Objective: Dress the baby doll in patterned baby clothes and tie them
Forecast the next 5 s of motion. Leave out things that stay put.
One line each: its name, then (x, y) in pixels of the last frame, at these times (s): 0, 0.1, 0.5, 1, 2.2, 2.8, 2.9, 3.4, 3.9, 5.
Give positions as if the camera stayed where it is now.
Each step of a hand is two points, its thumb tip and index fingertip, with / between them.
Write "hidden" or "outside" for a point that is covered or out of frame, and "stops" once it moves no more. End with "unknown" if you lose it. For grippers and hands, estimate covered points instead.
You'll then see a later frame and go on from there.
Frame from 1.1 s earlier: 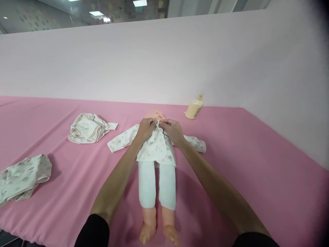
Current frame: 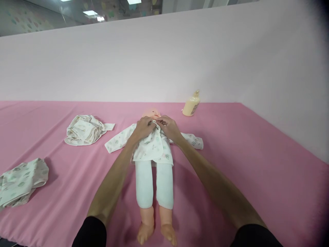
left hand: (154, 123)/(156, 127) (155, 123)/(155, 128) (153, 121)/(154, 126) (153, 120)/(151, 126) (154, 126)/(157, 127) (155, 126)/(154, 127) (155, 126)/(154, 127) (156, 125)/(153, 126) (157, 124)/(156, 125) (166, 146)/(157, 140)
right hand: (155, 122)/(155, 122) (155, 122)/(155, 122) (154, 122)/(155, 124) (154, 122)/(154, 124) (156, 123)/(156, 127) (157, 122)/(162, 127) (157, 121)/(163, 127) (156, 120)/(165, 125) (157, 119)/(162, 122) (159, 129)/(159, 127)

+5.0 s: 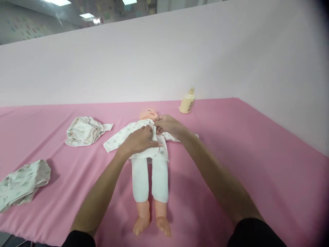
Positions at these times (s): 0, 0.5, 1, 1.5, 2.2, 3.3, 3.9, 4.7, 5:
left hand: (160, 143)/(152, 137) (150, 141)/(150, 141) (149, 130)/(148, 128) (150, 129)/(150, 127) (148, 124)/(149, 124) (151, 123)/(149, 124) (149, 125)/(150, 127) (148, 125)/(149, 125) (148, 123)/(146, 128)
right hand: (154, 127)/(154, 126) (158, 132)/(156, 129) (155, 129)/(159, 130) (157, 129)/(159, 130) (151, 123)/(156, 126) (152, 124)/(154, 124) (153, 122)/(154, 124) (148, 122)/(150, 124) (148, 124)/(149, 125)

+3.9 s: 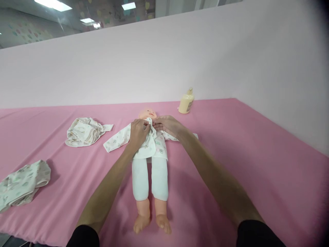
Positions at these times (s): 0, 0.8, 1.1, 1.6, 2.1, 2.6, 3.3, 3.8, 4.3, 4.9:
left hand: (148, 125)/(149, 126) (147, 124)/(149, 125) (147, 122)/(146, 127) (146, 121)/(144, 127) (146, 130)/(143, 132) (149, 138)/(148, 138) (151, 132)/(151, 137) (152, 134)/(150, 141) (150, 135)/(152, 135) (150, 134)/(153, 133)
right hand: (153, 121)/(153, 123) (148, 122)/(149, 123) (147, 124)/(149, 125) (148, 123)/(148, 121) (153, 134)/(158, 135) (150, 133)/(154, 133) (152, 131)/(155, 129) (151, 131)/(153, 129) (154, 131)/(153, 130) (155, 131)/(156, 132)

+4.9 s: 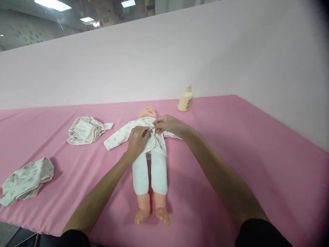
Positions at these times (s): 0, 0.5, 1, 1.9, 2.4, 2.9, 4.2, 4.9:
right hand: (154, 128)/(155, 129) (154, 128)/(155, 130) (154, 131)/(158, 133) (154, 132)/(158, 135) (157, 133)/(159, 135) (158, 135)/(161, 136) (154, 133)/(157, 130) (155, 133)/(155, 136)

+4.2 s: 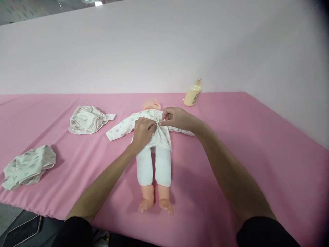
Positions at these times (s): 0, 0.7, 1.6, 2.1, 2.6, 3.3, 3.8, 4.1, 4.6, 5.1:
left hand: (154, 124)/(158, 127) (155, 124)/(156, 129) (156, 123)/(156, 130) (154, 124)/(157, 128) (154, 121)/(156, 122) (155, 122)/(155, 124) (155, 121)/(154, 121) (155, 121)/(154, 122) stops
right hand: (161, 125)/(164, 123) (161, 126)/(161, 128) (158, 123)/(159, 125) (159, 121)/(161, 123) (159, 122)/(159, 124) (158, 122)/(155, 124) (158, 123)/(156, 127) (158, 123)/(156, 126) (157, 122)/(156, 123) (156, 122)/(154, 121)

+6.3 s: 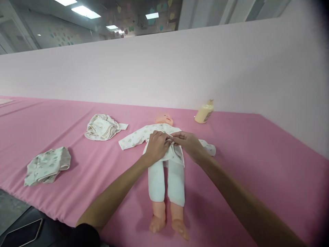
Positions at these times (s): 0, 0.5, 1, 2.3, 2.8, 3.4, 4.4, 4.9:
left hand: (169, 140)/(170, 140) (171, 138)/(172, 143) (173, 139)/(170, 146) (171, 138)/(170, 141) stops
right hand: (168, 137)/(170, 137) (173, 135)/(175, 138) (174, 138)/(175, 139) (173, 138)/(175, 139) (174, 137)/(175, 138) (173, 136)/(175, 138) (175, 137)/(175, 137) (175, 139)/(175, 139)

